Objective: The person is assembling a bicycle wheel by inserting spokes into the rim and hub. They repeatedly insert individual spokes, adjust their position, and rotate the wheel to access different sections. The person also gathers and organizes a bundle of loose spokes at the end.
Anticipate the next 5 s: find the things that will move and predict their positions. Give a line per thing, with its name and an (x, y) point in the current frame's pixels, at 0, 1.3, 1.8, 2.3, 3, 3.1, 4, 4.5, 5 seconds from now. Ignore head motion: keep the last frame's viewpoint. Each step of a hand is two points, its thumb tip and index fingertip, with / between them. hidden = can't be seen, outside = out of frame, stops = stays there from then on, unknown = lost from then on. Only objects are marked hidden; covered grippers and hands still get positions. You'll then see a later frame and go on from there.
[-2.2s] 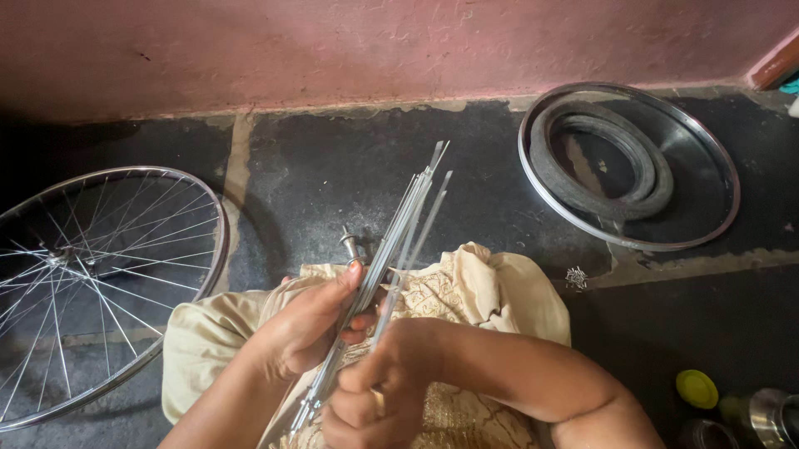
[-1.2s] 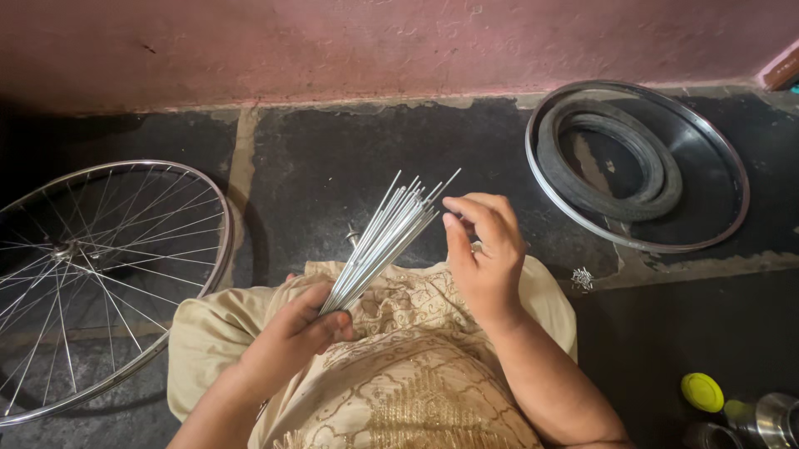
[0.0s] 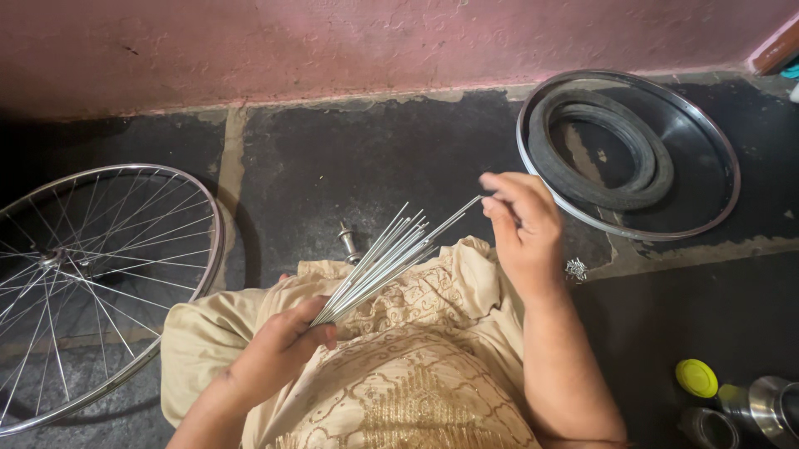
bundle of metal spokes: (357, 284) (331, 264) (344, 271) (361, 275) (367, 286) (369, 286) (314, 270) (344, 282) (343, 278)
single metal spoke: (424, 241) (335, 306) hidden hidden hidden hidden hidden hidden hidden
single metal spoke: hidden hidden hidden hidden (424, 238) (436, 233) (557, 176) (308, 272) hidden
left hand: (329, 335)/(336, 308) (329, 276)/(345, 268) (345, 284)/(356, 276) (349, 320)/(351, 297) (346, 329)/(351, 277) (346, 333)/(351, 286) (316, 293)/(323, 288) (339, 291)/(356, 281) (339, 297)/(354, 273)
right hand: (490, 201)/(491, 182) (337, 390)/(324, 378) (341, 386)/(332, 388) (440, 217)/(440, 205) (479, 192)/(479, 187) (494, 186)/(494, 179) (600, 277)/(607, 268) (342, 369)/(330, 372) (336, 367)/(338, 366)

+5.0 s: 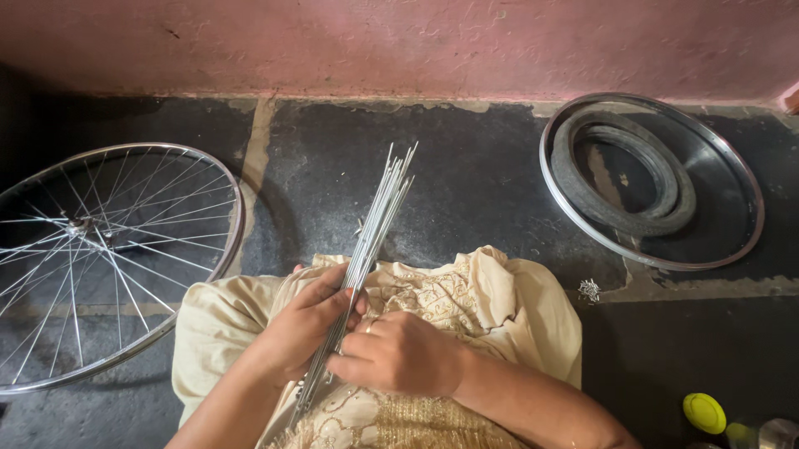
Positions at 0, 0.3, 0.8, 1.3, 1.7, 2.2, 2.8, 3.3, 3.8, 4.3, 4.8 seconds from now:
bundle of metal spokes: (356, 274) (353, 273) (368, 260) (382, 273) (369, 269) (355, 270) (365, 272) (392, 280) (387, 287) (349, 268) (352, 274)
single metal spoke: hidden hidden hidden hidden (583, 210) (355, 282) (363, 241) hidden hidden hidden hidden
left hand: (351, 293)/(366, 271) (350, 288)/(363, 269) (361, 300)/(368, 272) (366, 315)/(375, 283) (354, 306)/(365, 285) (344, 281)/(364, 268) (352, 306)/(364, 274) (363, 324)/(376, 277) (353, 323)/(370, 279) (340, 291)/(359, 273) (341, 287)/(363, 267)
right hand: (343, 361)/(344, 361) (354, 360)/(367, 358) (387, 275)/(388, 262) (490, 224)/(493, 231) (722, 234)/(710, 233) (347, 395)/(345, 391) (412, 264)/(417, 261) (449, 236)/(459, 222) (530, 208)/(545, 193) (508, 347)/(516, 350) (345, 395)/(344, 396)

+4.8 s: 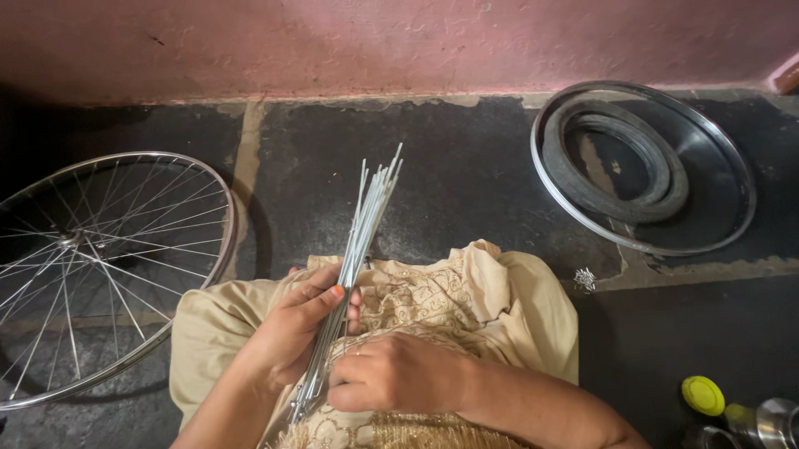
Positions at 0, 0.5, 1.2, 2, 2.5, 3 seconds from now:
bundle of metal spokes: (348, 274) (382, 259) (537, 167) (512, 196) (519, 214) (514, 223)
left hand: (338, 288)/(358, 267) (335, 317)/(338, 257) (255, 358)/(234, 316) (250, 363)/(238, 333) stops
right hand: (345, 395)/(344, 395) (360, 297)/(349, 258) (518, 169)/(513, 163) (501, 201)/(500, 196) (518, 220)/(520, 215) (509, 224)/(516, 217)

